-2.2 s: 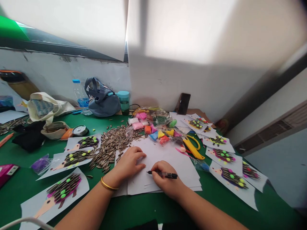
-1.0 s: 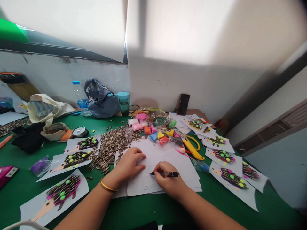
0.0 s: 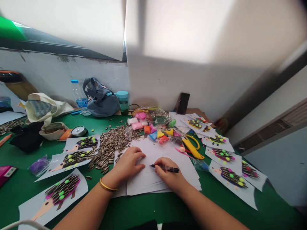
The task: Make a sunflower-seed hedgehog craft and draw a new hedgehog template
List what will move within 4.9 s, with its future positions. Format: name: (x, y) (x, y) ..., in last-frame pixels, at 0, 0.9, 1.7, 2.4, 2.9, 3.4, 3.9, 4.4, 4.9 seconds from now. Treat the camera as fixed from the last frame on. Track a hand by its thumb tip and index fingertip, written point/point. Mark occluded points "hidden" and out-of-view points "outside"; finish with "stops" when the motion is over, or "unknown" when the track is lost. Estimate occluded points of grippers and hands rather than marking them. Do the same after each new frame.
black pen: (165, 168) (167, 167) (167, 167) (168, 166) (169, 167) (166, 167) (164, 166) (167, 163) (175, 162)
right hand: (157, 167)/(154, 166) (159, 165)/(156, 166) (159, 164)/(157, 166) (160, 164)/(158, 166) (162, 167)/(159, 169) (158, 165)/(155, 166) (157, 165)/(154, 166) (160, 161)/(157, 160) (169, 159)/(167, 161)

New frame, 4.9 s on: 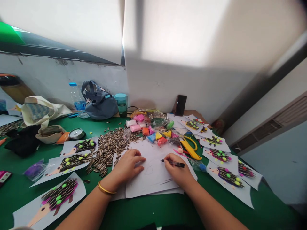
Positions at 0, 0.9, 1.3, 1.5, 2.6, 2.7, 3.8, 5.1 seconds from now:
black pen: (173, 163) (171, 172) (169, 172) (172, 171) (178, 165) (179, 165) (172, 172) (174, 170)
left hand: (143, 167)/(146, 160) (146, 179)/(146, 160) stops
right hand: (167, 161)/(165, 163) (162, 171)/(160, 173) (161, 172)/(159, 173) (164, 170)/(162, 172) (171, 164)/(169, 167) (171, 163)/(169, 167) (165, 171)/(162, 174) (167, 170)/(164, 173)

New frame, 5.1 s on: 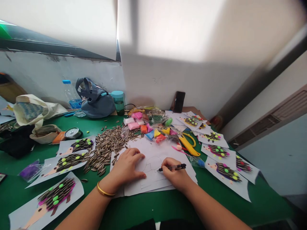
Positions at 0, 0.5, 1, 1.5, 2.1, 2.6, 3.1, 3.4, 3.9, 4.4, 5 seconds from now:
black pen: (172, 167) (173, 167) (174, 165) (174, 166) (175, 165) (175, 165) (179, 161) (176, 160) (177, 163) (175, 163) (163, 163)
left hand: (144, 177)/(145, 158) (144, 177)/(145, 158) (144, 176)/(145, 157) (144, 177)/(145, 158) (144, 176)/(145, 158) (144, 176)/(145, 157) (144, 176)/(146, 157) (144, 170)/(146, 157) (144, 178)/(146, 156) stops
right hand: (165, 167)/(163, 170) (165, 167)/(164, 170) (166, 164)/(164, 167) (167, 166)/(166, 169) (169, 165)/(167, 168) (168, 164)/(166, 167) (170, 158)/(168, 162) (170, 156)/(166, 151) (170, 161)/(166, 163) (167, 161)/(164, 161) (156, 162)/(152, 162)

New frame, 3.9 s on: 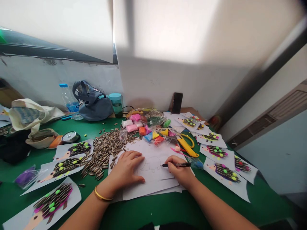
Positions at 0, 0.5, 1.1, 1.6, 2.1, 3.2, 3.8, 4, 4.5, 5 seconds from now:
black pen: (176, 165) (174, 165) (161, 165) (161, 165) (161, 165) (157, 170) (164, 166) (173, 159) (171, 161) (163, 162)
right hand: (169, 163)/(165, 166) (166, 163)/(162, 164) (154, 164)/(151, 165) (154, 164)/(151, 165) (155, 164)/(151, 164) (151, 170)/(147, 171) (157, 164)/(153, 164) (165, 155)/(162, 154) (162, 158)/(160, 159) (156, 161)/(153, 159)

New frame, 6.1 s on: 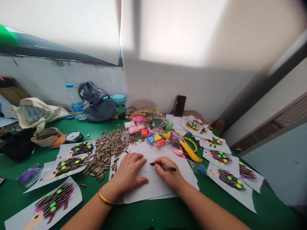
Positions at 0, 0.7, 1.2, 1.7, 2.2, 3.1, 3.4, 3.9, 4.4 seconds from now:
black pen: (164, 167) (164, 165) (165, 165) (166, 163) (167, 163) (167, 165) (167, 166) (168, 168) (171, 169)
right hand: (157, 165)/(153, 164) (158, 164)/(154, 163) (159, 163)/(155, 164) (160, 161)/(156, 160) (161, 161)/(157, 162) (161, 163)/(157, 164) (161, 163)/(158, 165) (161, 165)/(158, 166) (164, 166)/(160, 168)

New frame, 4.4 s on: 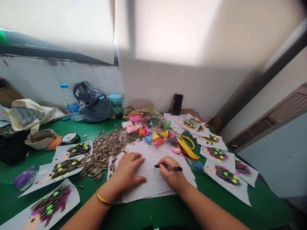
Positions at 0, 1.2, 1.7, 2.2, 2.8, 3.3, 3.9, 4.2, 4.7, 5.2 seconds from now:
right hand: (162, 165)/(158, 167) (161, 167)/(157, 169) (161, 165)/(158, 167) (162, 166)/(158, 167) (161, 165)/(157, 166) (159, 164)/(156, 165) (159, 164)/(156, 163) (159, 164)/(156, 164) (159, 161)/(156, 160) (159, 162)/(156, 161)

